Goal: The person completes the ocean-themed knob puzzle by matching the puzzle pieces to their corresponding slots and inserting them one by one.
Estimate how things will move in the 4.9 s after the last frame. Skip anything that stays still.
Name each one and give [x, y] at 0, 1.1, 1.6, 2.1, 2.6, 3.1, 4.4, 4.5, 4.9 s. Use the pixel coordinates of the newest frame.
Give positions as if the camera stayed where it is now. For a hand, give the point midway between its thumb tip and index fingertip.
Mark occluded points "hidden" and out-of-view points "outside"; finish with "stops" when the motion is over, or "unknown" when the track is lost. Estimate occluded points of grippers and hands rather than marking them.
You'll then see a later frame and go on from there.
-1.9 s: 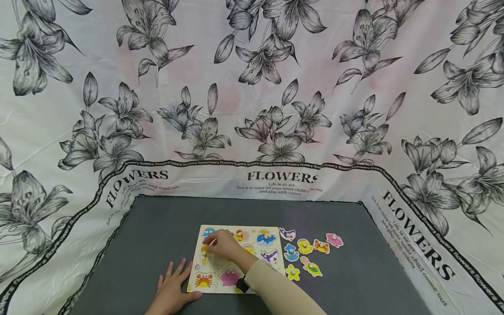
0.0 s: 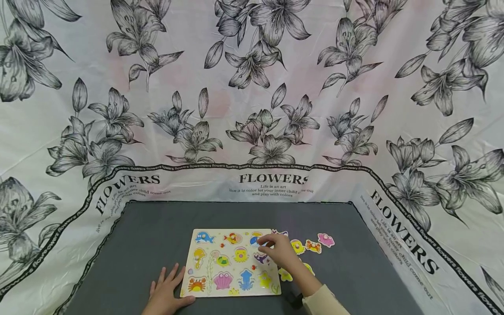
green turtle puzzle piece: [307, 268] [307, 268] [300, 265] [298, 260] [279, 253] [261, 250] [220, 254] stops
right hand: [261, 244] [298, 256] [304, 263] [300, 258] [282, 253] [264, 249] [225, 250] [224, 251] [222, 255]

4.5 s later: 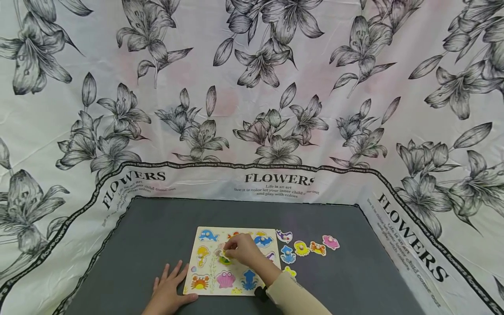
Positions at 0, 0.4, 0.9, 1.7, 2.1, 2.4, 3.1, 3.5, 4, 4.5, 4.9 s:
right hand: [229, 251] [226, 255] [225, 258] [234, 244] [245, 240] [254, 238] [280, 237] [292, 238] [303, 241] stops

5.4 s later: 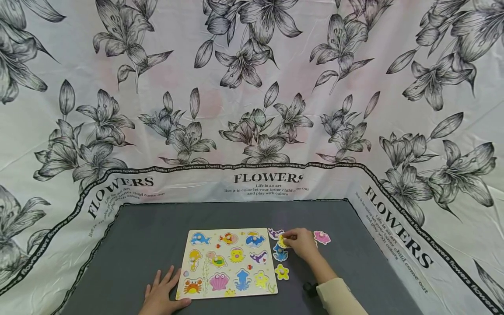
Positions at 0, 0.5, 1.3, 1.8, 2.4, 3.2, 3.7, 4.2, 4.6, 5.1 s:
round yellow fish puzzle piece: [284, 242] [273, 241] [248, 244] [240, 247] [235, 254] stops
right hand: [286, 237] [276, 236] [251, 241] [241, 244] [238, 250] [238, 253] [247, 237] [262, 228] [274, 228] [278, 231]

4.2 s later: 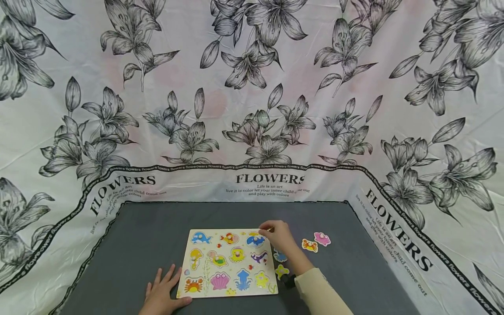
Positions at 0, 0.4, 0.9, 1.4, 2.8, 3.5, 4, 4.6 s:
purple whale puzzle piece: [278, 235] [278, 235] [275, 234] [275, 235] [263, 249] [260, 258] stops
right hand: [264, 228] [275, 228] [279, 231] [279, 234] [267, 248] [265, 258] stops

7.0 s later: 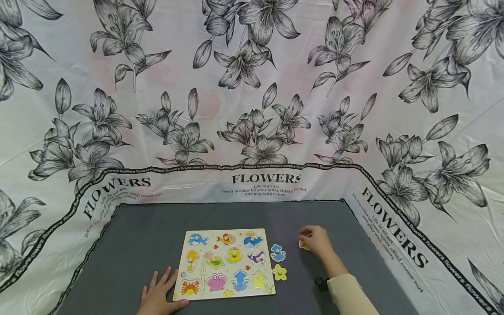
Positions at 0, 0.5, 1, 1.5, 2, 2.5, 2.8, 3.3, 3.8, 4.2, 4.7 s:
orange crab puzzle piece: [304, 244] [305, 244] [303, 243] [288, 239] [269, 239] [245, 242] [223, 250] [196, 273] [188, 284] stops
right hand: [303, 234] [309, 240] [306, 242] [290, 238] [272, 239] [247, 243] [227, 253] [200, 273] [192, 283] stops

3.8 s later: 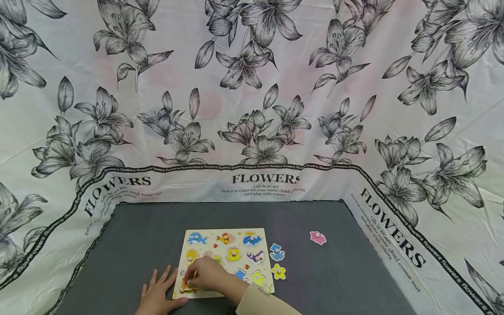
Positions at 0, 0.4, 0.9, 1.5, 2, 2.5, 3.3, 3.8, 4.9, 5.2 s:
pink shell puzzle piece: [317, 237] [317, 237] [317, 237] [317, 237] [317, 237] [317, 237] [315, 235] [314, 236] [275, 240] [265, 243]
right hand: [192, 282] [192, 285] [190, 283] [213, 263] [238, 248] [289, 227] [319, 233] [319, 233] [279, 236] [268, 240]

